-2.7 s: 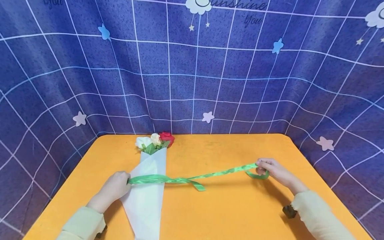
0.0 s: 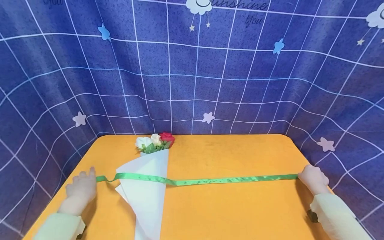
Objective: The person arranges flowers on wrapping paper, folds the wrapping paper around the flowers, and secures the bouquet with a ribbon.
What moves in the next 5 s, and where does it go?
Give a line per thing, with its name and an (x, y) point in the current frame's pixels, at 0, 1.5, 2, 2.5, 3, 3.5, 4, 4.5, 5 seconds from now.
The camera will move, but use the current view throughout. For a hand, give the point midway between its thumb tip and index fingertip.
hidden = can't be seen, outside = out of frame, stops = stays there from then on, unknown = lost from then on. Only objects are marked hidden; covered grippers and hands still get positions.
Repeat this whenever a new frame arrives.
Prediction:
rose bouquet wrapped in white paper: (150, 183) (150, 183) (150, 183) (150, 183) (147, 181) (145, 180) (146, 180) (142, 171) (148, 135)
green satin ribbon: (197, 182) (193, 183) (191, 188) stops
left hand: (86, 173) (151, 212) (148, 207) (146, 210) (147, 211) (147, 211) (147, 206) (140, 191) (139, 191)
right hand: (299, 176) (184, 184) (177, 193) (163, 175) (153, 175) (147, 176) (147, 176) (144, 163) (152, 134)

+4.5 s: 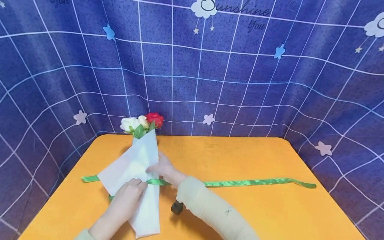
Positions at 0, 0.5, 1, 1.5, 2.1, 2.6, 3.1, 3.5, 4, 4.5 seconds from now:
rose bouquet wrapped in white paper: (143, 171) (150, 135) (174, 122) (195, 130) (203, 139) (204, 141) (206, 138) (211, 136) (206, 141) (202, 147)
left hand: (140, 190) (140, 190) (142, 180) (155, 157) (206, 145) (205, 135) (194, 145) (191, 152) (197, 156) (198, 159)
right hand: (144, 163) (154, 134) (176, 120) (197, 126) (201, 136) (203, 139) (205, 137) (209, 134) (204, 140) (202, 143)

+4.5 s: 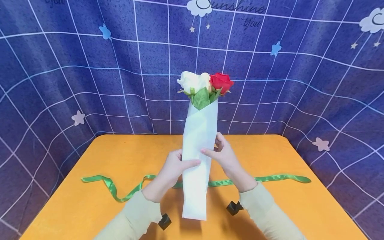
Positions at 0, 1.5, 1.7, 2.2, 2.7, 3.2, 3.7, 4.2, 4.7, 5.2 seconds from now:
rose bouquet wrapped in white paper: (199, 145) (201, 165) (200, 169) (198, 173) (196, 176) stops
left hand: (195, 157) (191, 154) (190, 156) (188, 160) (185, 167) (184, 166) (205, 207) (206, 215) (203, 227) (203, 235)
right hand: (200, 141) (204, 152) (204, 153) (201, 158) (200, 161) (190, 175) (190, 176) (190, 178) (190, 181) (191, 194)

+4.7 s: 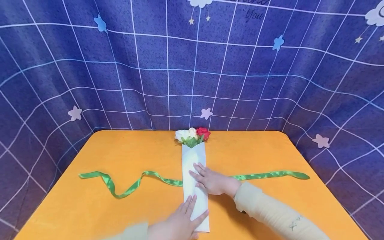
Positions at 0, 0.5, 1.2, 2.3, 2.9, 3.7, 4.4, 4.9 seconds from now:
left hand: (202, 224) (201, 232) (194, 239) (178, 179) (152, 179) (156, 174) (172, 161) (181, 158)
right hand: (189, 179) (189, 192) (192, 201) (220, 171) (227, 181) (225, 178) (218, 159) (212, 151)

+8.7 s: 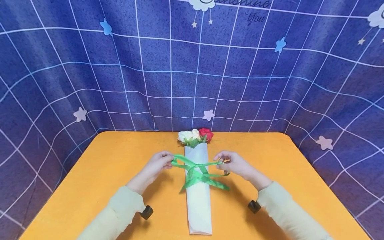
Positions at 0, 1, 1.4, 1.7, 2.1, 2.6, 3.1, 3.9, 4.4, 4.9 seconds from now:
green satin ribbon: (197, 172) (197, 178) (197, 180) stops
left hand: (170, 158) (148, 176) (138, 179) (130, 180) (125, 179) (125, 180) (159, 173) (167, 183) (173, 174) (179, 167)
right hand: (211, 164) (237, 172) (242, 178) (248, 180) (252, 180) (252, 177) (225, 177) (218, 188) (224, 181) (215, 150)

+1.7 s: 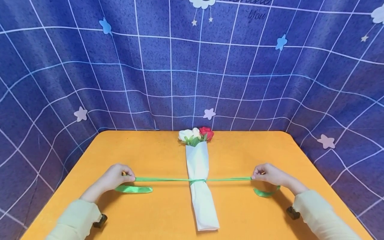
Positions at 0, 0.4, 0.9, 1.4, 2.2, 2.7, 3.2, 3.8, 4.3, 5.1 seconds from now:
left hand: (131, 179) (125, 179) (126, 179) (160, 172) (167, 182) (173, 173) (179, 166) (181, 164) (182, 161) (191, 154)
right hand: (249, 179) (253, 179) (253, 176) (226, 176) (219, 187) (224, 180) (215, 149) (192, 124) (183, 138) (195, 152)

